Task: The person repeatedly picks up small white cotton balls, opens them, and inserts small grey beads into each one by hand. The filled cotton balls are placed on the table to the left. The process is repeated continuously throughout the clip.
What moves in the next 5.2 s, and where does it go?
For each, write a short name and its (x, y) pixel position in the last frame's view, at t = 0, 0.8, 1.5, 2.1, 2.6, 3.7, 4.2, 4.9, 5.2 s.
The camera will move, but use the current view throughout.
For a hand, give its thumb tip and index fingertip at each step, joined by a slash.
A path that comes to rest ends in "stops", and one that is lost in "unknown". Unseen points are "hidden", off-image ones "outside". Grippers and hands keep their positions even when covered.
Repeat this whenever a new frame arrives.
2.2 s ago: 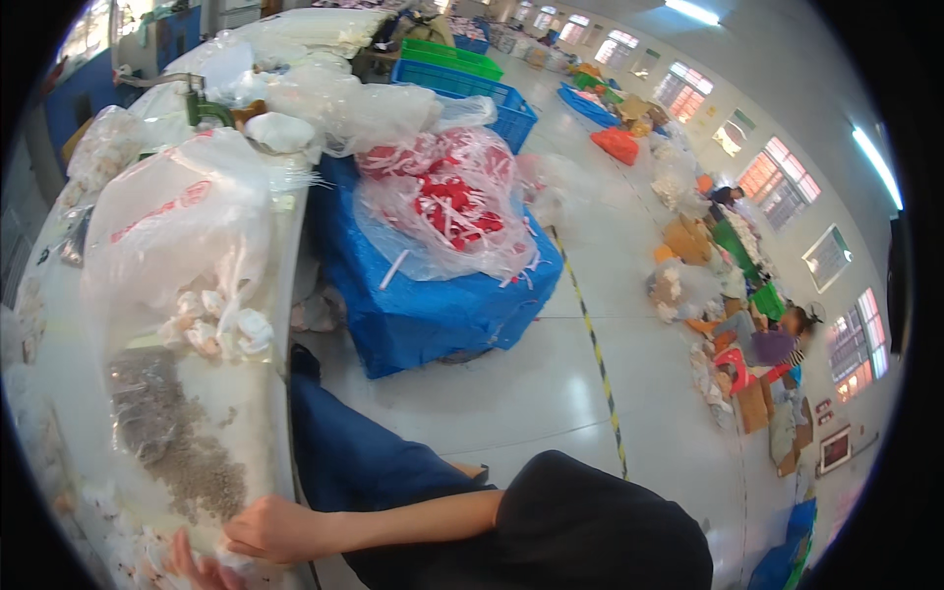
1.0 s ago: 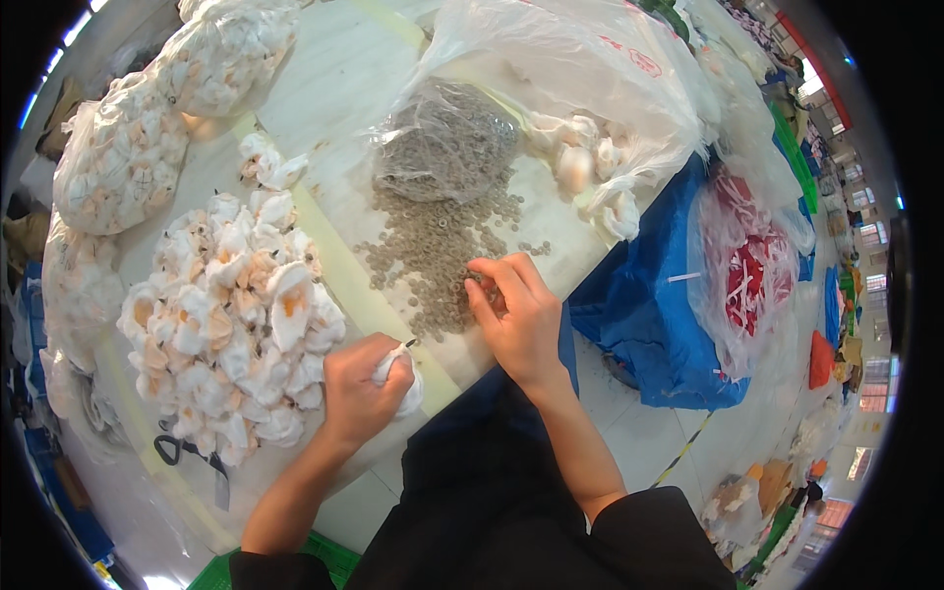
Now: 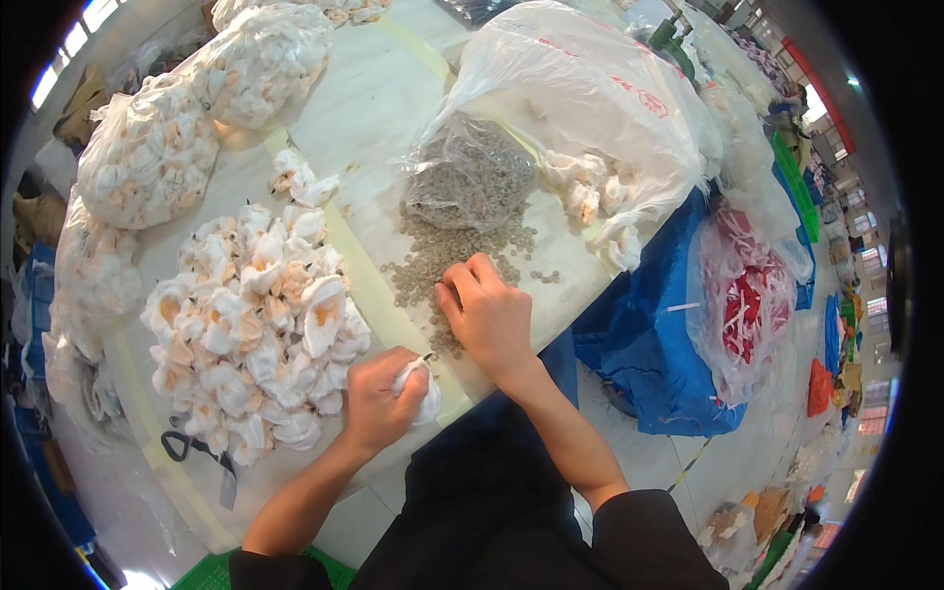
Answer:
white cotton fabric piece: (417, 386) (418, 386) (421, 388) (430, 396) (430, 402) (429, 355) (460, 334) (456, 316) (450, 304)
small grey bead: hidden (480, 296) (463, 333) (444, 370) (446, 383) hidden hidden hidden hidden
left hand: (420, 371)/(418, 373) (419, 369)/(417, 374) (424, 371)/(423, 375) (437, 385)/(436, 384) (438, 395)/(437, 389) (411, 360)/(417, 332) (442, 349)/(441, 316) (434, 326)/(433, 301) (434, 339)/(428, 290)
right hand: (439, 289)/(454, 289) (481, 300)/(486, 301) (464, 338)/(465, 337) (452, 374)/(453, 367) (451, 387)/(459, 384) (442, 355)/(449, 321) (487, 334)/(475, 312) (479, 300)/(464, 274) (476, 298)/(470, 274)

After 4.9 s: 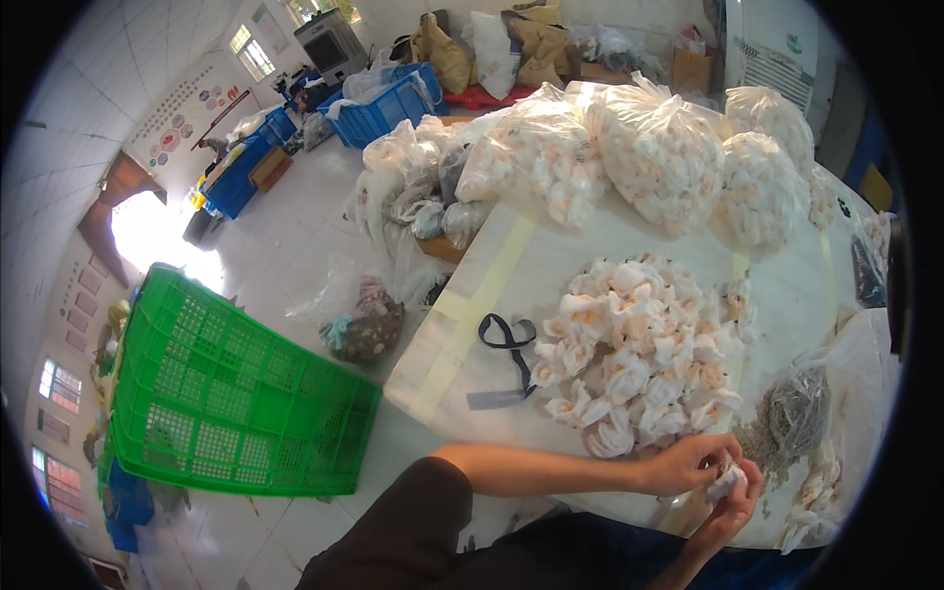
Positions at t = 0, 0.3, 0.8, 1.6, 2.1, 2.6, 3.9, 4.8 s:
white cotton fabric piece: (726, 479) (734, 470) (721, 479) (705, 477) (701, 478) (699, 472) (697, 479) (673, 497)
left hand: (719, 472)/(734, 459) (725, 479)/(744, 452) (721, 478)/(732, 463) (703, 470)/(720, 451) (702, 477)/(713, 459) (697, 479)/(711, 461) (698, 478)/(714, 463) (679, 504)/(678, 502)
right hand: (739, 484)/(747, 462) (737, 481)/(746, 465) (734, 480)/(740, 471) (719, 485)/(725, 474) (714, 485)/(722, 476) (706, 492)/(717, 491) (698, 488)/(709, 491) (689, 503)/(689, 506)

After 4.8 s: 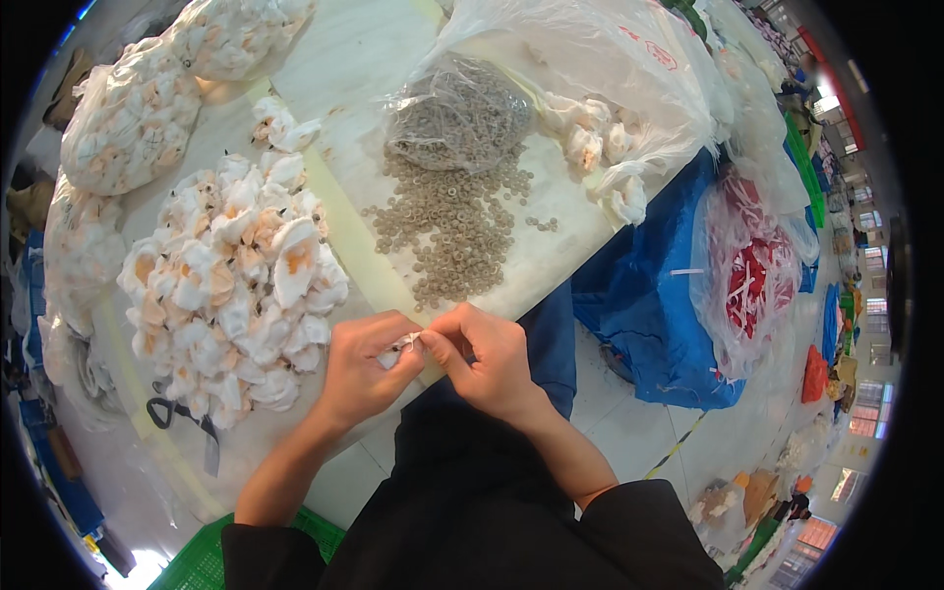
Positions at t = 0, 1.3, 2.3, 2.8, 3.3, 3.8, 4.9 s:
white cotton fabric piece: (401, 350) (392, 323) (386, 320) (397, 327) (415, 318) (444, 300) (322, 250)
small grey bead: hidden hidden (460, 251) (418, 312) hidden hidden hidden
left hand: (419, 345)/(418, 342) (401, 315)/(403, 324) (395, 313)/(400, 317) (409, 324)/(410, 318) (423, 324)/(422, 316) (444, 309)/(432, 312) (351, 282)/(337, 270)
right hand: (424, 335)/(434, 333) (448, 260)/(450, 255) (461, 262)/(463, 255) (427, 313)/(425, 307) (435, 308)/(439, 302) (458, 285)/(469, 289) (454, 269)/(440, 248)

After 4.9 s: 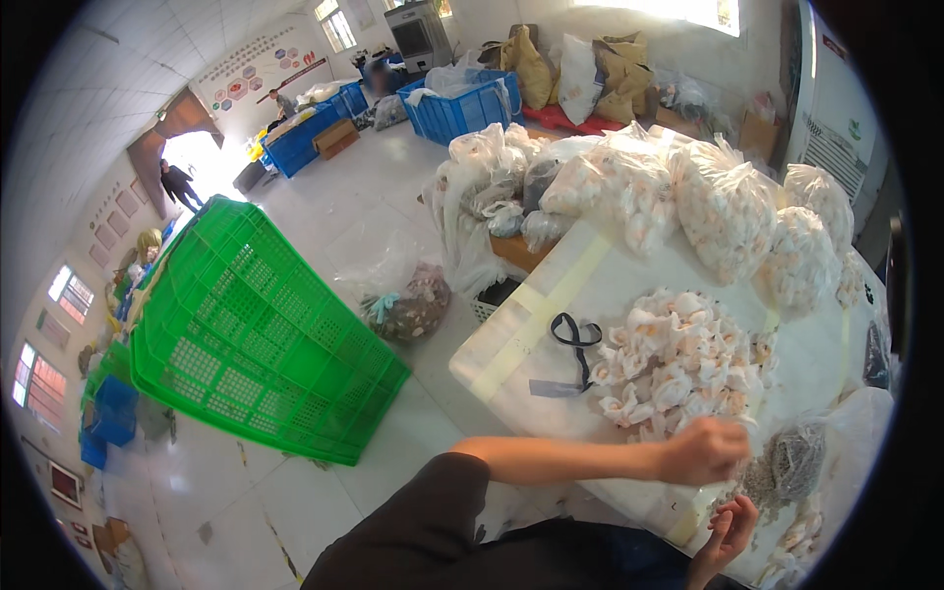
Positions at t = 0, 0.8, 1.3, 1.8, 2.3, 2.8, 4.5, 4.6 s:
white cotton fabric piece: (810, 506) (810, 506) (814, 512) (729, 491) (717, 513) (716, 505) (702, 485) (702, 485)
left hand: (726, 465)/(736, 456) (725, 435)/(742, 446) (709, 477)/(723, 485) (710, 507)/(733, 478) (708, 510)/(731, 492) (706, 505)/(717, 503) (708, 486)/(709, 483) (708, 485)/(709, 482)
right hand: (732, 512)/(738, 498) (752, 562)/(756, 556) (806, 518)/(815, 512) (731, 505)/(738, 500) (742, 495)/(742, 493) (741, 497)/(740, 496) (739, 478)/(743, 478) (739, 477)/(743, 478)

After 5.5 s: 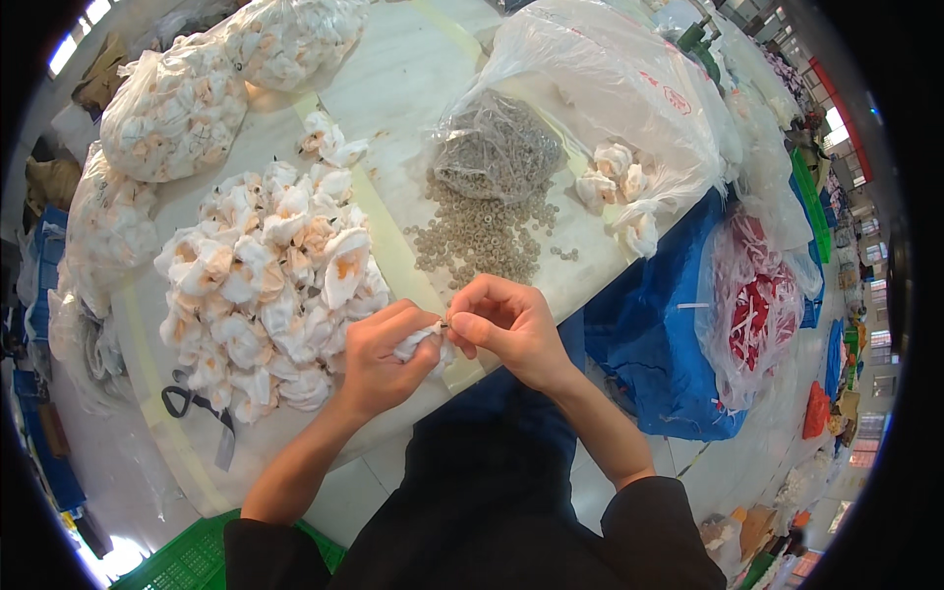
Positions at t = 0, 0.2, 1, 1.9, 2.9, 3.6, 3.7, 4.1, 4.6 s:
white cotton fabric piece: (422, 342) (422, 342) (434, 357) (431, 313) (437, 333) (444, 362) (440, 365) (435, 365) (430, 365)
left hand: (431, 338)/(436, 325) (434, 338)/(437, 325) (446, 353)/(448, 339) (423, 323)/(426, 289) (421, 333)/(429, 323) (453, 363)/(449, 349) (453, 364)/(445, 353) (463, 367)/(457, 362) (443, 359)/(444, 353)
right hand: (454, 323)/(451, 318) (452, 324)/(453, 318) (458, 347)/(460, 339) (449, 325)/(454, 303) (444, 315)/(453, 304) (462, 336)/(470, 343) (460, 339)/(467, 346) (457, 348)/(467, 353) (451, 344)/(465, 348)

